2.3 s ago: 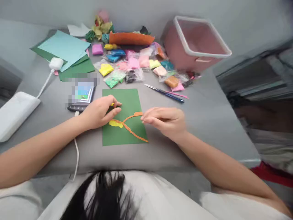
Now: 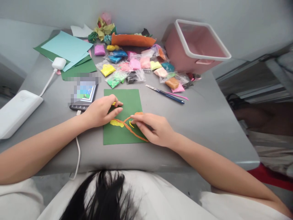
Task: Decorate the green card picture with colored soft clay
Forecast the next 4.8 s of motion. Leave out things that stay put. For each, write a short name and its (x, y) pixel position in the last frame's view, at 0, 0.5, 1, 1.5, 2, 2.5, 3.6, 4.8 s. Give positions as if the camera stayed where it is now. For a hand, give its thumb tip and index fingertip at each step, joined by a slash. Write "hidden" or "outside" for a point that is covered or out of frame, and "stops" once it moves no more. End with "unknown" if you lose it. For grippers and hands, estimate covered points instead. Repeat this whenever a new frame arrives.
left hand: (121, 110)/(115, 109) (123, 116)/(117, 111) (125, 142)/(122, 117) stops
right hand: (139, 123)/(131, 122) (143, 129)/(132, 128) (141, 132)/(131, 132) (143, 135)/(137, 137) (147, 135)/(144, 140) (146, 131)/(136, 130) (132, 138)/(130, 128) (137, 130)/(130, 128)

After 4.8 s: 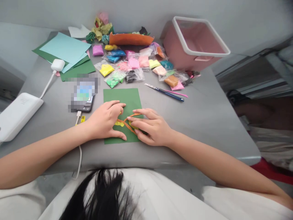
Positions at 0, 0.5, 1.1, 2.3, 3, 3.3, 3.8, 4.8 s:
green card with clay picture: (124, 115) (124, 115) (124, 115) (124, 115) (124, 115) (124, 115) (131, 113) (140, 109)
left hand: (126, 141)/(122, 117) (126, 142)/(122, 117) (126, 141)/(122, 116) (126, 142)/(123, 117) (126, 142)/(123, 117) (127, 142)/(123, 116) (128, 124)/(124, 108) (133, 105)/(132, 94)
right hand: (138, 129)/(131, 128) (136, 129)/(133, 127) (134, 128)/(135, 127) (141, 129)/(132, 126) (146, 131)/(137, 134) (150, 133)/(146, 138) (142, 113)/(139, 104) (127, 105)/(125, 103)

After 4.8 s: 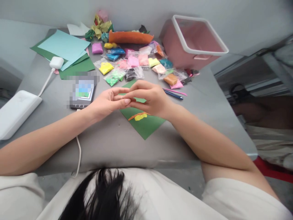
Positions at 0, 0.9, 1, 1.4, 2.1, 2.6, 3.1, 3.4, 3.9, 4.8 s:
small yellow clay lump: hidden (136, 44) (137, 46) (139, 53) (142, 64) (138, 71) (136, 66) (137, 65) (140, 66) (144, 66)
bag of yellow clay: (106, 68) (105, 69) (104, 68) (103, 63) (118, 77) (115, 79) hidden hidden hidden (120, 70)
left hand: (133, 102)/(132, 92) (103, 68)/(98, 60) (103, 68)/(98, 62) (102, 61)/(93, 63) (121, 77)/(123, 76) (121, 78)/(124, 72) (131, 60)/(122, 76) (129, 61)/(121, 76) (125, 64)/(123, 75) (133, 87)/(132, 59)
right hand: (127, 102)/(124, 101) (133, 36)/(131, 38) (129, 45)/(129, 51) (133, 64)/(127, 65) (126, 74)/(130, 76) (127, 81)/(125, 83) (125, 69)/(128, 77) (128, 71)/(126, 76) (128, 68)/(126, 72) (133, 74)/(131, 77)

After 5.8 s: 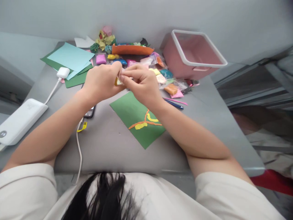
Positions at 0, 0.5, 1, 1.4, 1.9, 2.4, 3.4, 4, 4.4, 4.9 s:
bag of yellow clay: (118, 79) (117, 76) (118, 76) (119, 65) (122, 70) (119, 76) (126, 82) (120, 72) (108, 74) (108, 74)
left hand: (127, 85)/(118, 78) (119, 77)/(113, 73) (127, 86)/(120, 74) (133, 69)/(126, 67) (135, 59)/(131, 72) unknown
right hand: (121, 77)/(117, 80) (118, 83)/(112, 82) (117, 82)/(114, 78) (126, 69)/(124, 65) (126, 67)/(125, 69) (126, 71)/(129, 64) (128, 70)/(137, 46) (136, 62)/(144, 51) (145, 67)/(146, 67) (135, 81)/(131, 76)

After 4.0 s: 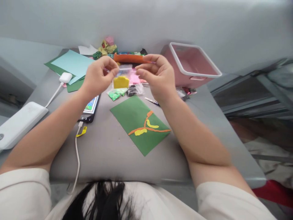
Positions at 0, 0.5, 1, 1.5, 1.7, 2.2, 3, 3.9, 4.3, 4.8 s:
bag of yellow clay: (121, 79) (111, 80) stops
bag of green clay: (120, 92) (120, 92) (120, 92) (120, 92) (120, 92) (117, 90) (116, 75) (118, 89) (118, 90) (125, 88)
left hand: (120, 71)/(115, 73) (104, 69)/(99, 64) (102, 76)/(109, 73) (105, 75)/(109, 73) (113, 83)/(115, 81) (114, 98)/(113, 92) (112, 81)/(112, 74) (125, 86)/(122, 88) (124, 90)/(122, 93) (129, 78)/(120, 86)
right hand: (137, 70)/(145, 61) (145, 75)/(146, 75) (136, 88)/(131, 83) unknown

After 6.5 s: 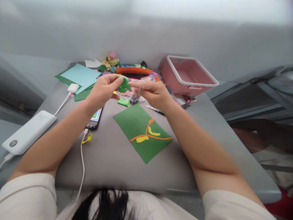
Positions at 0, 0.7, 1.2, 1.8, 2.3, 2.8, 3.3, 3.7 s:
bag of green clay: (127, 86) (132, 89) (134, 86) (126, 76) (129, 82) (125, 94) (128, 97) (128, 97)
green clay piece: hidden hidden (138, 86) (170, 61) (156, 76) (143, 90) (146, 86) (144, 89)
left hand: (126, 78)/(127, 82) (133, 86)/(130, 84) (135, 87)/(133, 82) (126, 79)/(121, 77) (128, 82)/(127, 80) (130, 83)/(127, 86) (131, 85)/(126, 89) (132, 87)/(128, 90)
right hand: (135, 90)/(128, 87) (132, 97)/(130, 85) (134, 94)/(135, 91) (164, 63)/(166, 61) (134, 84)/(139, 91) (130, 92)/(136, 95) (133, 88)/(136, 89) (131, 90)/(135, 92)

